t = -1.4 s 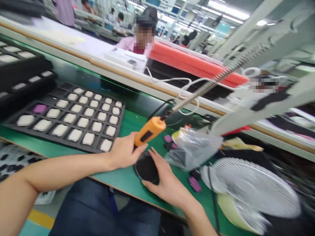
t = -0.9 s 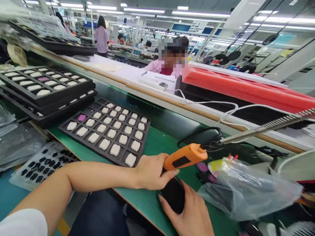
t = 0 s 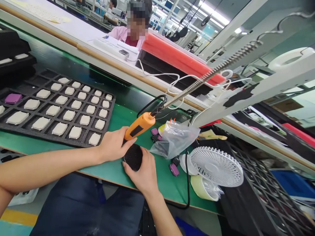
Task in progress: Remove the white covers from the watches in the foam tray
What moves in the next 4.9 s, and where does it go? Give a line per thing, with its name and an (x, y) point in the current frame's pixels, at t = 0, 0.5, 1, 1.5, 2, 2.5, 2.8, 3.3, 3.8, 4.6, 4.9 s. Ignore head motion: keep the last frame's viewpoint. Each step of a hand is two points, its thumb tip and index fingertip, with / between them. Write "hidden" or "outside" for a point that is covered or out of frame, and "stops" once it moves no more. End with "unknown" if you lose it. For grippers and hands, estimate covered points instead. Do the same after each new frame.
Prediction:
round perforated screw dish: (133, 157) (134, 157) (132, 158) (132, 156) (129, 159) stops
right hand: (125, 165)/(139, 149) (124, 163)/(142, 148) (122, 166)/(138, 150) (126, 166)/(137, 145) (121, 170)/(138, 148) (124, 174)/(134, 147) (124, 158)/(131, 144) (128, 152)/(134, 145) (128, 156)/(134, 145) (127, 159)/(134, 145) (127, 162)/(134, 147)

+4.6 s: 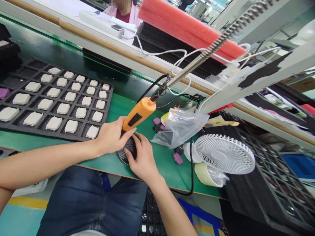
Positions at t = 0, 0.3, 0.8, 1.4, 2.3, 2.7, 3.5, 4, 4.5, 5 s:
round perforated screw dish: (127, 150) (128, 150) (127, 150) (130, 148) (130, 147) (131, 146) (128, 148) (128, 147) (130, 144) (128, 140)
left hand: (134, 129)/(126, 121) (134, 130)/(127, 121) (134, 130)/(127, 121) (134, 129)/(126, 121) (133, 130)/(126, 122) (133, 130)/(126, 122) (134, 130)/(126, 121) (134, 130)/(126, 122) (135, 129)/(129, 120) (134, 140)/(126, 129)
right hand: (128, 150)/(134, 136) (128, 153)/(135, 138) (128, 152)/(133, 136) (128, 164)/(133, 135) (130, 155)/(135, 135) (130, 158)/(135, 133) (129, 160)/(129, 139) (134, 164)/(130, 146) (127, 155)/(133, 131) (135, 128)/(131, 114)

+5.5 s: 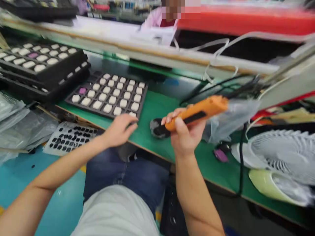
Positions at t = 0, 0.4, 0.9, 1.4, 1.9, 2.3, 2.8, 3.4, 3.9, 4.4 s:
orange electric screwdriver: (194, 115) (207, 117) (223, 120) (213, 103) (211, 111) (221, 116) (216, 117) (205, 122) (202, 123) (198, 121)
white square watch case: (132, 116) (132, 116) (132, 116) (132, 116) (133, 117) (148, 133) (148, 136) (147, 138) (148, 138) (151, 138)
left hand: (137, 125)/(137, 120) (123, 120)/(121, 112) (120, 120)/(117, 118) (136, 118)/(132, 113) (134, 120)/(133, 111) (143, 134)/(149, 129) (161, 133)/(161, 135) (147, 142)/(153, 138) (148, 143)/(153, 137) (152, 142)/(156, 138)

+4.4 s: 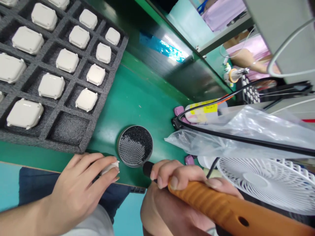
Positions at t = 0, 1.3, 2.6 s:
orange electric screwdriver: (236, 215) (181, 199) (139, 183)
white square watch case: (110, 168) (116, 172) (116, 172)
left hand: (111, 176)/(119, 169) (118, 180)/(125, 175) (117, 179)/(122, 172)
right hand: outside/(212, 184) (221, 218)/(195, 193) (160, 202)/(140, 205)

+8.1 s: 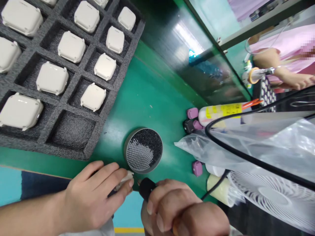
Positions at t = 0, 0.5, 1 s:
left hand: (125, 193)/(133, 183) (126, 195)/(132, 182) (120, 199)/(132, 184)

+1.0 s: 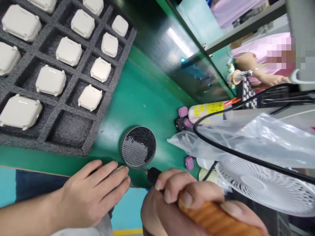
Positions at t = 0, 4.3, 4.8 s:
white square watch case: (120, 172) hidden (75, 129)

